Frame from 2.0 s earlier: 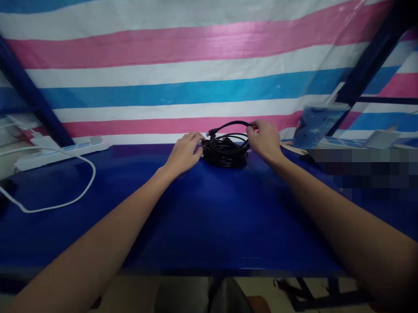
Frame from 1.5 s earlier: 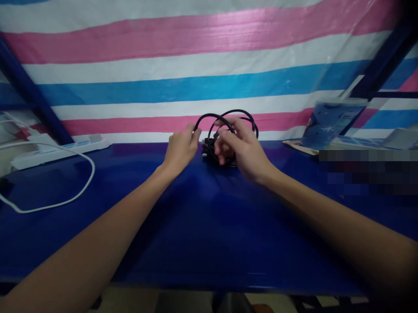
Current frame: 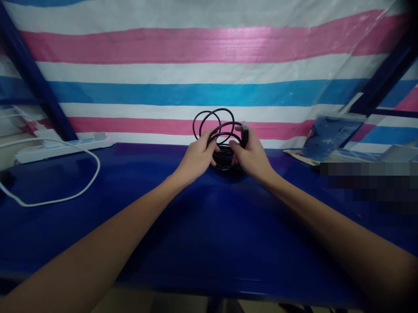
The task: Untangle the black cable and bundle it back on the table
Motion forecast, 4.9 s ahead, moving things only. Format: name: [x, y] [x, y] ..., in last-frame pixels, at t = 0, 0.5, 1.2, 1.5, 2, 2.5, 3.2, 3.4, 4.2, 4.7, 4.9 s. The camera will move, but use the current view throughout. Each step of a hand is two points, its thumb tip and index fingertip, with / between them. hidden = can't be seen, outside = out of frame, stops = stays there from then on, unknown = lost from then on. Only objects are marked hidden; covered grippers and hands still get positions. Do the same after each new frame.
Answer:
black HDMI cable: [219, 133] [225, 136] [229, 141] [227, 142] [225, 140] [220, 141] [243, 138] [240, 137] [232, 160] [234, 154] [231, 161]
left hand: [216, 141]/[221, 135] [226, 136]/[222, 154] [222, 156]/[218, 155] [220, 151]/[217, 157] [234, 140]/[212, 155] [227, 135]/[216, 153] [251, 156]/[248, 157] [251, 155]/[242, 175] [285, 203]/[228, 197] [269, 164]/[228, 181] [243, 146]/[222, 169]
right hand: [229, 142]/[233, 129] [234, 136]/[237, 145] [234, 134]/[234, 132] [231, 144]/[227, 133] [234, 135]/[237, 119] [228, 135]/[227, 141] unknown

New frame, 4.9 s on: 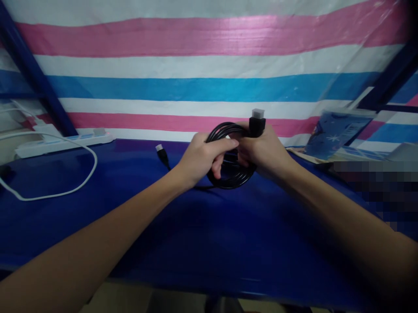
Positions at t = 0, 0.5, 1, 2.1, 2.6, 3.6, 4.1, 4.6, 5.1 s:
black HDMI cable: [231, 156] [290, 108] [245, 145] [223, 153] [224, 144] [229, 155] [224, 168] [203, 141] [217, 153]
left hand: [243, 141]/[221, 164] [253, 191]/[234, 188] [265, 159]/[259, 175] [221, 149]/[217, 163] [230, 145]/[217, 161] [229, 153]/[214, 157] [220, 152]/[202, 168] [189, 130]/[177, 155] [217, 148]/[207, 151]
right hand: [227, 134]/[228, 138] [279, 109]/[282, 105] [253, 132]/[249, 133] [225, 148]/[224, 155] [218, 149]/[218, 152] [231, 150]/[232, 153] [225, 154]/[231, 164] [218, 152]/[221, 140] [217, 146]/[225, 154]

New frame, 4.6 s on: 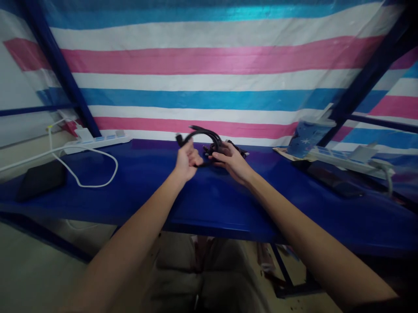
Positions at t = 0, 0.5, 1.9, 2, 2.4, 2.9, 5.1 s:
black HDMI cable: [205, 146] [215, 154] [217, 156] [217, 156] [217, 157] [217, 155] hidden
left hand: [196, 138]/[188, 155] [215, 150]/[208, 152] [219, 155]/[212, 154] [219, 155]/[212, 154] [220, 157]/[211, 156] [226, 146]/[218, 146] unknown
right hand: [214, 154]/[217, 145] [215, 148]/[220, 154] [219, 151]/[225, 157] [219, 151]/[224, 157] [218, 151]/[224, 157] [219, 145]/[224, 154] [221, 140]/[217, 143]

